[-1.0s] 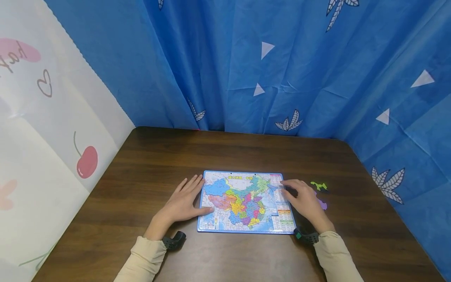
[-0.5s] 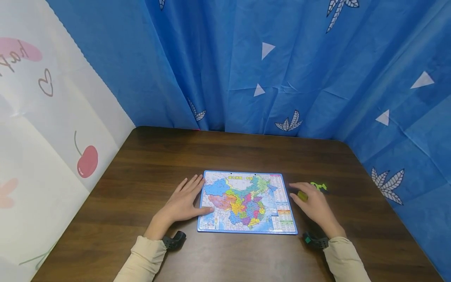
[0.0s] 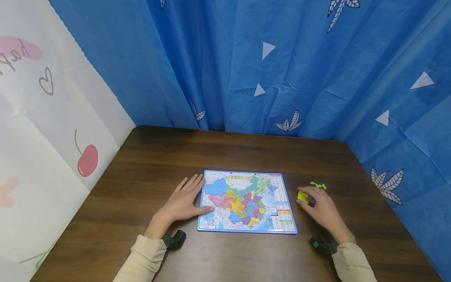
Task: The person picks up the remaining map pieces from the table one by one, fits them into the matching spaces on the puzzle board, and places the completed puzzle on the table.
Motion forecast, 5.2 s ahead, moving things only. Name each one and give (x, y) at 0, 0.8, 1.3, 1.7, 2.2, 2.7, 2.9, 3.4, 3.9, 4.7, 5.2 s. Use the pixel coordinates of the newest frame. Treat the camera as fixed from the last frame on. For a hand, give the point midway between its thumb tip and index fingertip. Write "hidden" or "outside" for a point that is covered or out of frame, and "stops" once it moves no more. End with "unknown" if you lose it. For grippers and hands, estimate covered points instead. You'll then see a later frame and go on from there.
yellow map puzzle piece: (303, 197) (306, 199) (305, 200) (304, 200) (300, 195) (289, 188) (285, 186) (279, 183) (271, 182) (260, 180) (254, 179)
right hand: (300, 197) (308, 202) (307, 203) (307, 202) (303, 198) (291, 190) (287, 189) (281, 186) (272, 185) (261, 183) (255, 182)

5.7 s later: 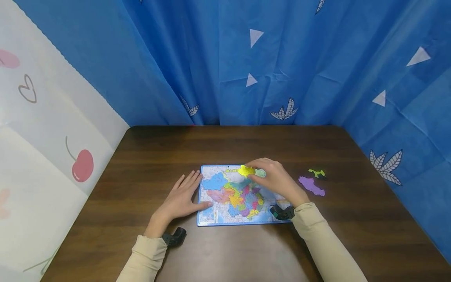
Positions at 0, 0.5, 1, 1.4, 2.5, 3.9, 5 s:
yellow map puzzle piece: (246, 171) (241, 169) (239, 173) (233, 180) (228, 190) stops
right hand: (247, 173) (241, 172) (238, 176) (232, 183) (227, 193) (228, 196) (233, 190)

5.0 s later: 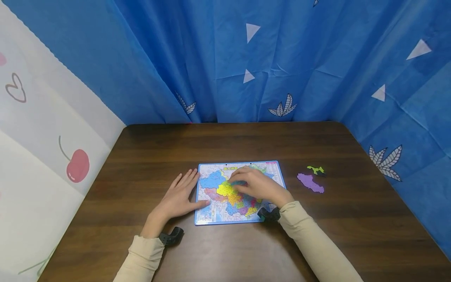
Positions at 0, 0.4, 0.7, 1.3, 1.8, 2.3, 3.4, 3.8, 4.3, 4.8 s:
right hand: (231, 189) (236, 184) (243, 182) (261, 180) (276, 180) (292, 180) (310, 184) (310, 184) (309, 183) (306, 181)

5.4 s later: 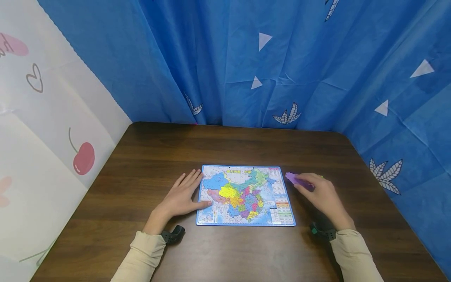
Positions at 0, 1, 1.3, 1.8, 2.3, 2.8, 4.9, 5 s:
purple map puzzle piece: (300, 182) (281, 174) (274, 173) (261, 175) (249, 177) (240, 182) (217, 195) (217, 195)
right hand: (297, 184) (279, 177) (271, 176) (257, 178) (246, 181) (236, 185) (212, 198) (212, 199)

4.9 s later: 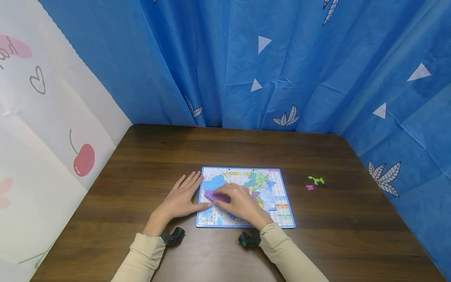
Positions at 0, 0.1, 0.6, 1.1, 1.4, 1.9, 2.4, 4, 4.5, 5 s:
right hand: (212, 200) (212, 200) (211, 201) (212, 202) (213, 201) (215, 201) (222, 197) (262, 185) (273, 181) (285, 181)

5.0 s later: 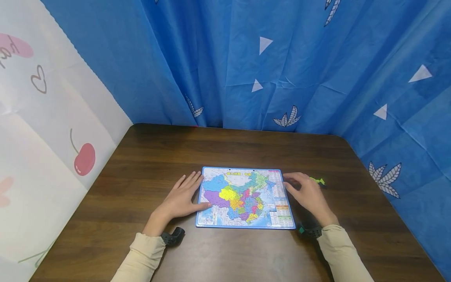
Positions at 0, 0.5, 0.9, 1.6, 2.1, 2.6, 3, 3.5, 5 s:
right hand: (286, 182) (299, 181) (309, 180) (319, 180) (322, 182) (326, 181) (327, 181) (320, 182) (318, 182)

